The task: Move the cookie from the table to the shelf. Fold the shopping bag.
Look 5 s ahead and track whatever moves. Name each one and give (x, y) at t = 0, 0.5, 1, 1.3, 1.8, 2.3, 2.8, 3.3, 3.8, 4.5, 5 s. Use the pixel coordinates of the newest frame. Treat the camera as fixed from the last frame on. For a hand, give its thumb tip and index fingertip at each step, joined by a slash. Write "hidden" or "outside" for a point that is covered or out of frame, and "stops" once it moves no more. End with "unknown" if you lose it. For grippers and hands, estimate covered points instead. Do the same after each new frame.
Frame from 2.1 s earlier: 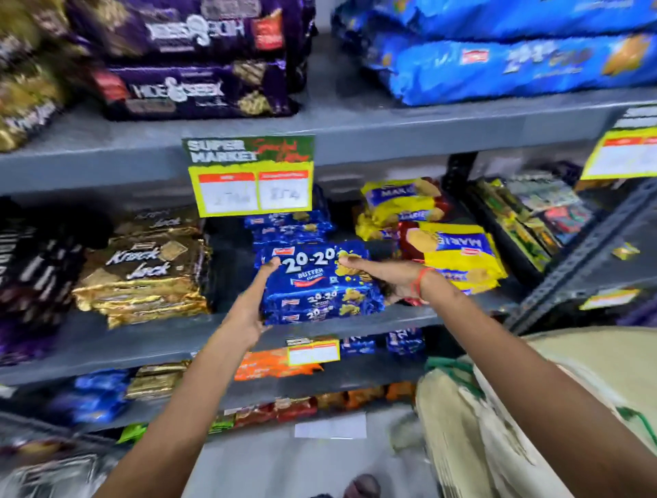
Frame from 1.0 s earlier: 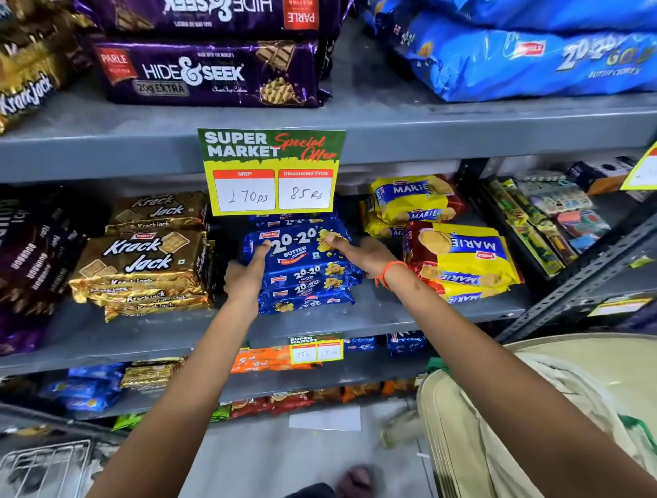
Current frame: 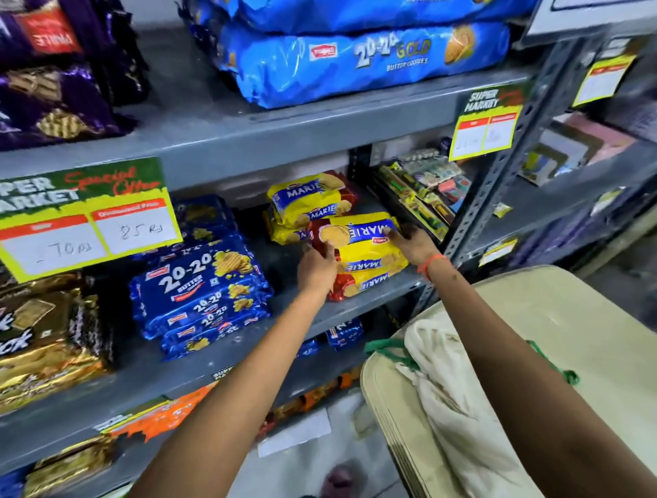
white cloth shopping bag with green handles: (462, 400) (462, 400) (552, 439) (528, 409) (508, 388) (564, 423) outside outside outside outside (605, 468)
left hand: (329, 241)/(318, 250) (340, 251)/(308, 244) (469, 325)/(464, 315) (475, 318)/(470, 312) (476, 332)/(465, 325) (509, 321)/(495, 307) (505, 311)/(495, 311) (531, 252)/(535, 260) (631, 116)/outside (418, 347)/(416, 346) (473, 316)/(474, 319)
right hand: (383, 229)/(394, 230) (400, 229)/(408, 235) (532, 355)/(538, 376) (550, 419)/(556, 447) (551, 451)/(546, 461) (606, 459)/(645, 475) outside outside unknown

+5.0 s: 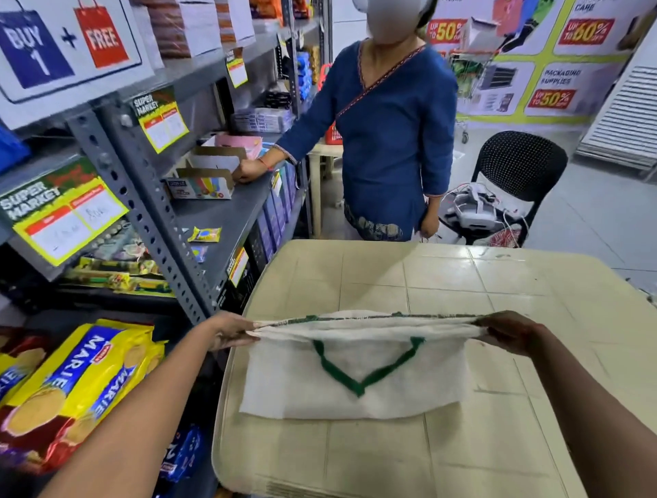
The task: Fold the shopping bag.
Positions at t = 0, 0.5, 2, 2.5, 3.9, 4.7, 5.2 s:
white cloth shopping bag with green handles: (356, 365) (350, 352) (385, 382) (377, 387) (376, 407) (369, 398) (375, 388)
left hand: (253, 332)/(255, 334) (299, 369)/(285, 347) (314, 436)/(313, 425) (359, 385)/(350, 396) (338, 398)/(331, 401) (328, 429)/(329, 403) (334, 362)/(324, 364)
right hand: (479, 330)/(474, 333) (403, 358)/(413, 344) (367, 448)/(361, 434) (400, 403)/(389, 408) (401, 397)/(409, 407) (395, 399)/(397, 396) (419, 353)/(430, 359)

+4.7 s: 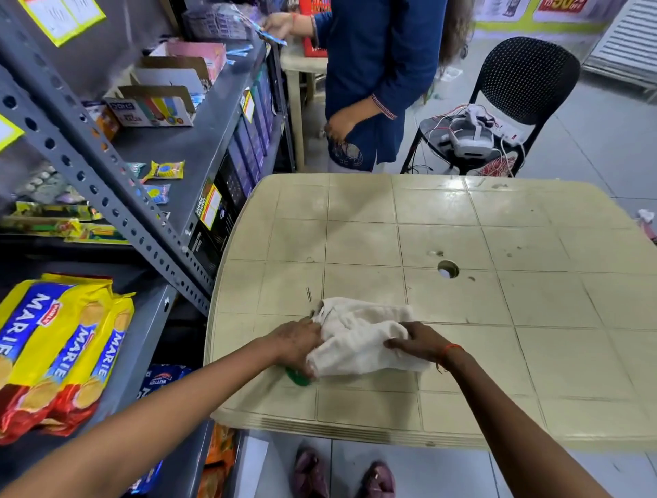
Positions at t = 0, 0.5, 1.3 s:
white cloth shopping bag with green handles: (359, 339) (365, 329) (284, 335)
left hand: (318, 370)/(318, 345) (322, 306)/(311, 308) (272, 359)/(263, 323)
right hand: (386, 339)/(387, 335) (411, 293)/(422, 298) (281, 354)/(296, 319)

